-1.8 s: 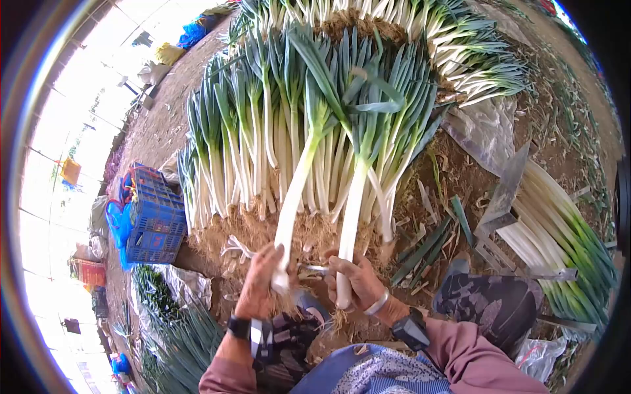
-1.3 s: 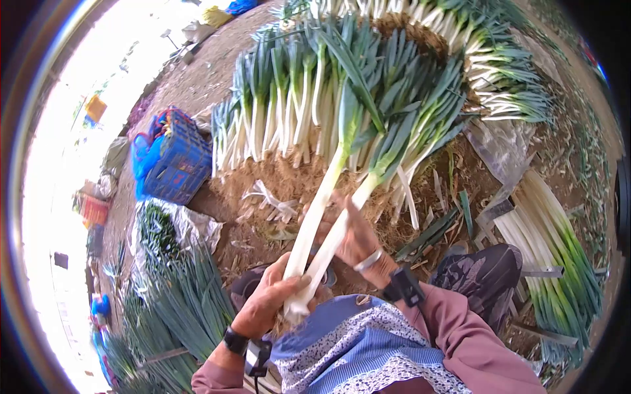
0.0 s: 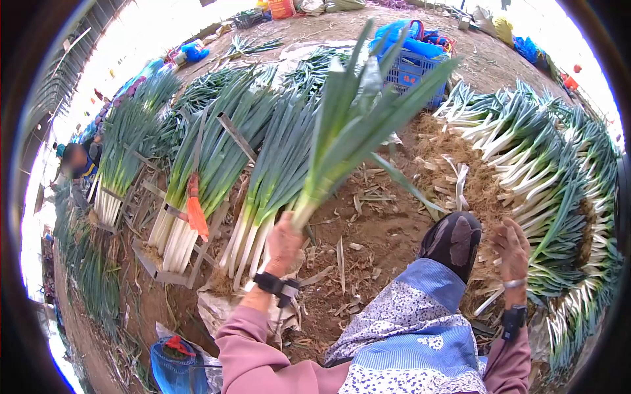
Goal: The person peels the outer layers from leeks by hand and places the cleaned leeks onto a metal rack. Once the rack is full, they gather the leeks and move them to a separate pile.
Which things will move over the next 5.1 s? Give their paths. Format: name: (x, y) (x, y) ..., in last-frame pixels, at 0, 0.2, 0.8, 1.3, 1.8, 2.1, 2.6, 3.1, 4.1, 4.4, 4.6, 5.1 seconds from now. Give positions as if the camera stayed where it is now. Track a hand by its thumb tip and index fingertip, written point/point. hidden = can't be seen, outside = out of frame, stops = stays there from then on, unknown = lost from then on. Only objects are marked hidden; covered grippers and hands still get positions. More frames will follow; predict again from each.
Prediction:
thick leek: (323, 182) (275, 189) (275, 189) (275, 189) (275, 189) (275, 189) (275, 189) (275, 189) hidden hidden hidden hidden
thick leek: (314, 177) (258, 182) (258, 182) (258, 182) (258, 182) (258, 182) (258, 182) (258, 182) hidden hidden hidden hidden
leek with a bent leaf: hidden hidden (309, 232) (309, 232) (296, 230) (297, 231) (286, 218) (274, 191) hidden hidden hidden hidden
long leek with bushy roots: hidden hidden hidden hidden hidden hidden hidden hidden (535, 257) (535, 257) (529, 259) (562, 239)
left hand: (292, 223)/(294, 212) (250, 216)/(240, 196) (482, 211)/(487, 192) (355, 231)/(351, 222) (287, 249)/(282, 239) (277, 248)/(276, 241) (275, 247)/(269, 238) (275, 213)/(268, 203) (537, 224)/(538, 228) (540, 245)/(539, 250) (537, 256)/(532, 262) (534, 260)/(530, 254)
right hand: (512, 227)/(506, 218) (523, 253)/(518, 248) (497, 316)/(497, 313) (478, 334)/(479, 333) (474, 340)/(477, 335) (473, 339)/(476, 334) (472, 335)/(475, 327) (468, 336)/(472, 330) (496, 309)/(498, 305) (495, 296)/(502, 297) (490, 289)/(496, 294) (540, 252)/(533, 250)

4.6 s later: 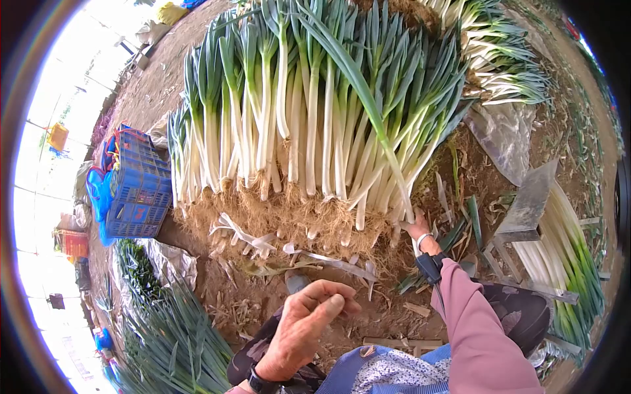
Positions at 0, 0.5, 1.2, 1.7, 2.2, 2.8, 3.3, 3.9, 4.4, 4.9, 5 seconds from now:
long leek with bushy roots: (386, 148) (373, 107) (211, 100) (202, 111) (232, 110) (207, 128) (201, 173) outside hidden hidden hidden
thick leek: (283, 57) (283, 57) (278, 59) (279, 66) (271, 117) (245, 131) (256, 161) (301, 330) outside hidden hidden
pair of leeks: hidden hidden (315, 79) (315, 79) (315, 79) (314, 76) (310, 144) outside hidden hidden hidden
left hand: (340, 297)/(352, 293) (348, 293)/(342, 270) (224, 253)/(247, 235) (241, 248)/(254, 232) (277, 259)/(288, 247) (265, 249)/(271, 242) (297, 258)/(296, 244) outside/(322, 382) outside unknown
right hand: (398, 222)/(412, 207) (367, 190)/(360, 187) (287, 154)/(297, 142) (296, 158)/(303, 160) (325, 251)/(327, 248) (310, 168)/(334, 136) (332, 250)/(349, 218) (326, 315)/(302, 296) (556, 299)/(512, 280) unknown

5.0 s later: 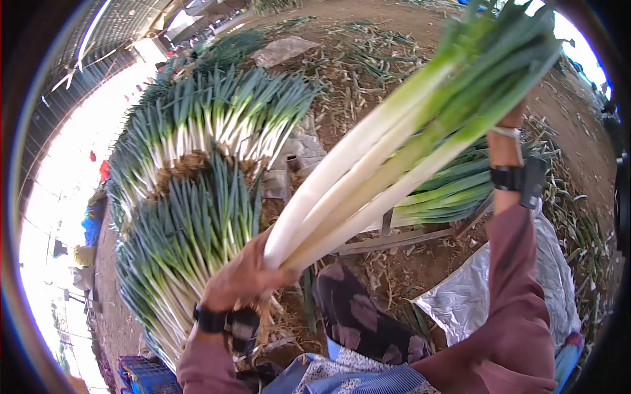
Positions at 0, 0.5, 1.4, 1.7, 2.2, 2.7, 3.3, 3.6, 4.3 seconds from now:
long leek with bushy roots: (399, 108) (378, 133) (357, 152) (365, 149) (375, 153) (363, 147) (378, 140) stops
thick leek: (414, 123) (398, 157) hidden hidden hidden hidden hidden hidden hidden
pair of leeks: (432, 150) (393, 151) hidden hidden hidden hidden hidden hidden hidden
left hand: (304, 280)/(295, 233) (340, 202)/(350, 188) (319, 192)/(312, 173) (317, 190)/(315, 182) (317, 198)/(317, 188) (329, 193)/(321, 185) (319, 198)/(316, 186) (319, 204)/(319, 195) (334, 204)/(317, 192)
right hand: (521, 80)/(501, 57) (394, 169)/(395, 133) (375, 164)/(372, 156) (387, 157)/(383, 149) (394, 164)/(389, 156) (387, 161)/(384, 159) (393, 171)/(388, 165) (400, 175)/(396, 168) (397, 185)/(400, 174)

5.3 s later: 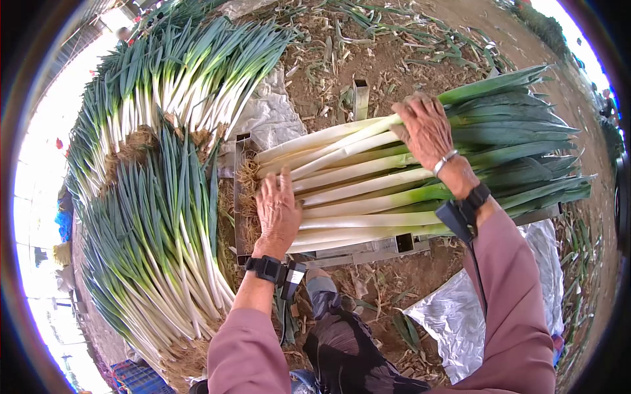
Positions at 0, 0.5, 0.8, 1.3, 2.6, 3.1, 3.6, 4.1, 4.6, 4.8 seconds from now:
long leek with bushy roots: (399, 119) (391, 141) (365, 144) (365, 144) hidden hidden hidden hidden hidden hidden
slender leek: hidden hidden hidden hidden (176, 273) (156, 300) (148, 351) (201, 391) outside outside
slender leek with long leaves: hidden hidden hidden hidden (194, 260) (172, 284) (195, 297) (213, 300) (229, 302) (229, 302)
thin leek: hidden hidden hidden hidden (205, 249) (181, 268) (201, 269) (218, 270) (234, 270) (240, 270)
left hand: (296, 201)/(286, 172) (304, 197)/(305, 166) (309, 200)/(305, 167) (237, 345)/(231, 327) outside outside/(185, 384) outside outside outside outside
right hand: (391, 128)/(401, 113) (404, 122)/(409, 118) (371, 168)/(362, 137) (372, 164)/(361, 131) (188, 309)/(197, 288) (181, 348)/(179, 322) (224, 350)/(228, 343) (187, 344)/(188, 344) outside (174, 393)/(174, 386)

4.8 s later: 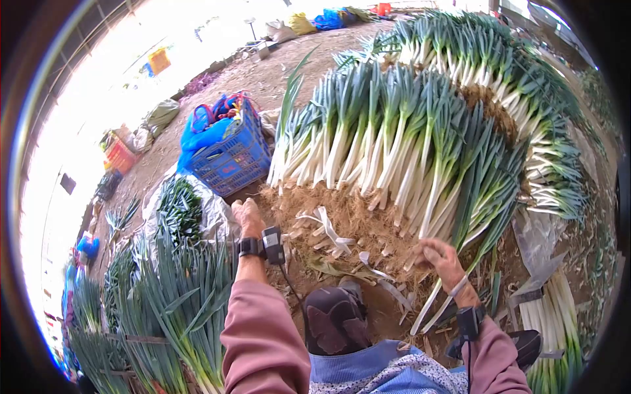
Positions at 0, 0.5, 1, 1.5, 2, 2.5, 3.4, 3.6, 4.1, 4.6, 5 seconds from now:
slender leek with long leaves: (451, 261) (451, 261) (446, 259) (491, 282) (485, 279) stops
thin curved leek: hidden hidden hidden hidden (477, 230) (495, 244) (497, 243) (500, 220) (483, 214) (491, 239) (504, 256)
slender leek: hidden hidden hidden (504, 213) (498, 211) (504, 232) (510, 245) (505, 264) (497, 260) (497, 260) hidden
slender leek: hidden hidden hidden hidden hidden hidden hidden hidden (480, 221) (483, 216) (491, 254)
left hand: (252, 196)/(247, 196) (455, 254)/(457, 254) (458, 271)/(456, 277) (460, 277)/(457, 284) (455, 279)/(455, 285) (451, 280)/(451, 286) (467, 278)/(464, 282) (471, 254)/(469, 262) (449, 232)/(449, 246) (469, 286)/(466, 286) (480, 294)/(479, 298)
right hand: (427, 250)/(421, 243) (458, 303)/(456, 304) (435, 274)/(441, 274) (478, 288)/(476, 293) (459, 242)/(467, 246) (484, 273)/(482, 275) (472, 286)/(470, 286) (474, 309)/(474, 314) (454, 252)/(458, 252) (462, 256)/(462, 259) (474, 296)/(475, 299)

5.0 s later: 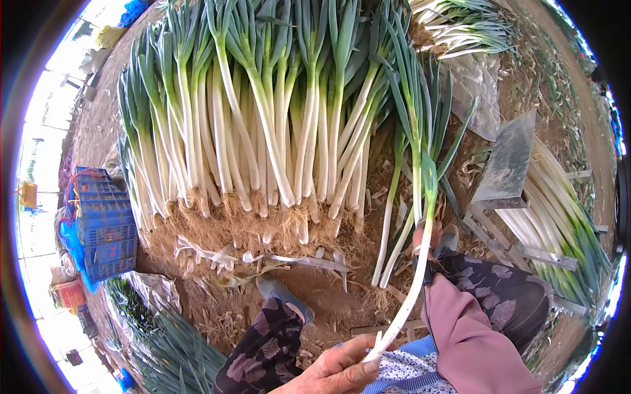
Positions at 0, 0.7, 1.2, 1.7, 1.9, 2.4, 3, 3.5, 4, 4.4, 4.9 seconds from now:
thin curved leek: (429, 222) (408, 213) (387, 197) (422, 232) (390, 235) (389, 279) outside (60, 229) hidden hidden hidden
thin leek: (367, 123) (367, 123) (362, 120) (395, 143) (379, 172) (377, 233) (197, 383) (80, 241) hidden hidden hidden
left hand: (379, 364)/(388, 352) (365, 360)/(371, 342) (348, 353)/(354, 323) (356, 362)/(363, 348) (333, 336)/(338, 334) (320, 365)/(319, 359) outside (93, 293)/(91, 289) (258, 361)/(270, 344) (256, 335)/(270, 331) (239, 335)/(254, 327)
right hand: (421, 214)/(424, 214) (399, 197)/(401, 194) (348, 150)/(363, 151) (396, 173)/(392, 175) (372, 230)/(362, 237) (365, 257)/(339, 264) (147, 303)/(158, 257) (184, 270)/(190, 253) (256, 172)/(263, 157) (258, 172)/(265, 157) (244, 187)/(254, 177)

